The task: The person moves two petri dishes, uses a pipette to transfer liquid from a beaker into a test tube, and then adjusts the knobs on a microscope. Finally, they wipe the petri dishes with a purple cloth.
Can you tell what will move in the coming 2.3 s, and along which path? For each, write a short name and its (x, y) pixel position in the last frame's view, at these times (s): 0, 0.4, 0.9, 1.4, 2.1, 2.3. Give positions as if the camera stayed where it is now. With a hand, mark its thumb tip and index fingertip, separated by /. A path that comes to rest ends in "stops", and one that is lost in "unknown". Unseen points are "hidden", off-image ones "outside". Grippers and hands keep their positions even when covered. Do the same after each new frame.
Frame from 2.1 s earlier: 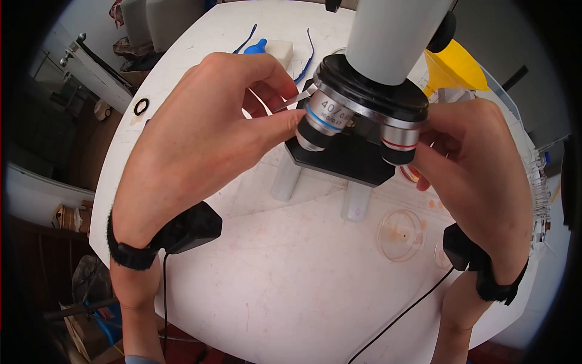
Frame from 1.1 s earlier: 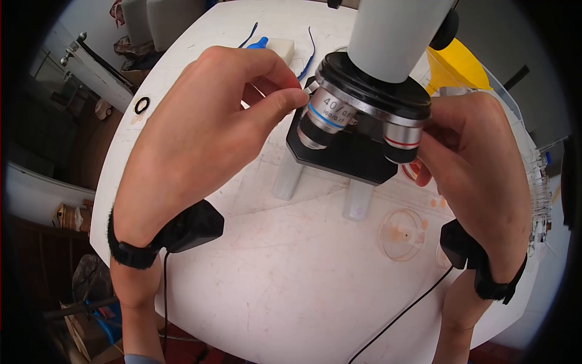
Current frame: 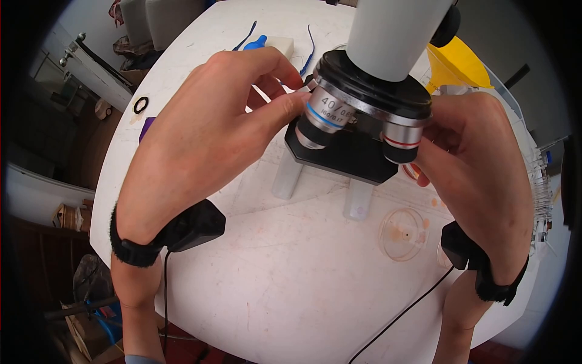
right hand: (422, 138)/(417, 142) (424, 140)/(417, 139) (429, 133)/(423, 137) (423, 138)/(418, 144) (409, 146)/(398, 146) (409, 147)/(397, 144)

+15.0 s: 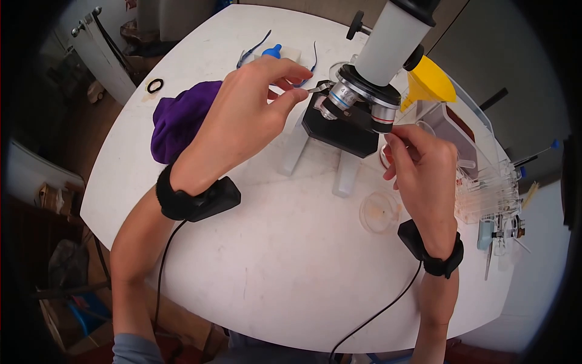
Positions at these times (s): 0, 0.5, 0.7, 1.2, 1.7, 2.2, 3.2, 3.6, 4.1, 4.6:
glass microscope slide: hidden hidden hidden (415, 204) (414, 241) (423, 236) stops
glass test tube: hidden hidden hidden hidden hidden hidden hidden hidden (516, 217) (436, 207)
left hand: (298, 92)/(307, 85) (322, 139)/(334, 121) (322, 141)/(338, 120) (285, 98)/(294, 92) (287, 173)/(293, 165) (423, 246)/(433, 231) (409, 242)/(417, 229) (420, 251)/(430, 233) (427, 253)/(439, 235) (424, 235)/(431, 211)
right hand: (388, 140)/(389, 142) (389, 158)/(391, 161) (388, 154)/(380, 161) (438, 221)/(437, 218) (440, 253)/(443, 245) (437, 251)/(443, 241) (441, 245)/(442, 233) (501, 223)/(505, 220) (524, 213)/(523, 212) (472, 202)/(477, 191)

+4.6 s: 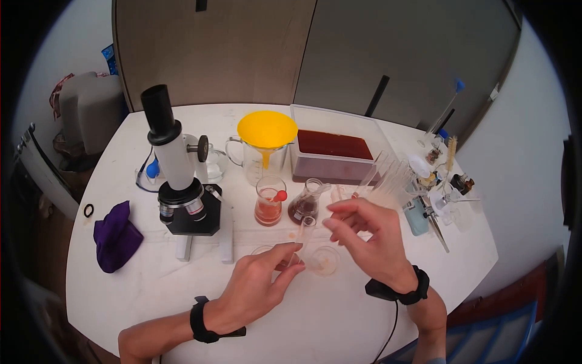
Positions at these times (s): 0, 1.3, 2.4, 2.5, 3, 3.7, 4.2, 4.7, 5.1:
glass test tube: (302, 241) (305, 211) (311, 212) (311, 212) (274, 231) (258, 216) (261, 219) (270, 223) (272, 225)
clear plastic pipette: (314, 194) (372, 159) (373, 173) (377, 170) (321, 186) (315, 191) (311, 194) stops
glass dropper with red bulb: (276, 199) (276, 199) (276, 199) (276, 199) (276, 199) (282, 195) (318, 171) (343, 178) (336, 185)
left hand: (300, 269)/(299, 247) (304, 237)/(299, 222) (303, 237)/(300, 224) (303, 237)/(299, 223) (272, 258)/(269, 242) (258, 247)/(255, 229) (260, 247)/(257, 230) (260, 250)/(257, 230) (261, 252)/(258, 232)
right hand: (326, 223)/(332, 209) (413, 150)/(402, 150) (426, 152)/(413, 152) (430, 150)/(417, 150) (338, 174)/(340, 171) (283, 197)/(285, 188) (334, 163)/(332, 156) (393, 158)/(380, 152) (387, 165)/(377, 156)

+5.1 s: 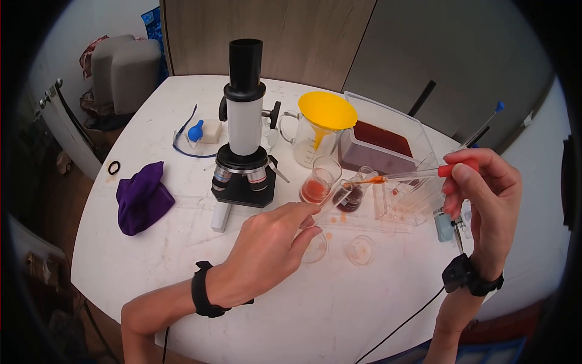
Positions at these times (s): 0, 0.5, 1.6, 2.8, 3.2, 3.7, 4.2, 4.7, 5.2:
glass test tube: (327, 206) (330, 209) (334, 228) (457, 202) (423, 176) (408, 176) (408, 176) (408, 176) hidden
glass test tube: hidden hidden hidden hidden hidden hidden (433, 196) (439, 216) (327, 209)
glass dropper with red bulb: (409, 176) (408, 182) (331, 182) stops
left hand: (314, 232)/(314, 210) (315, 234)/(316, 212) (322, 249)/(327, 235) (336, 337)/(322, 332) (336, 337)/(321, 332) (335, 337)/(319, 332) (335, 338)/(320, 333) (344, 326)/(335, 320) (327, 244)/(330, 215)
right hand: (457, 165)/(448, 156) (451, 169)/(444, 162) (347, 247)/(352, 220) (461, 196)/(463, 197) (416, 180)/(424, 173) (426, 174)/(435, 152) (437, 194)/(438, 188) (442, 215)/(447, 208) (378, 196)/(389, 175)

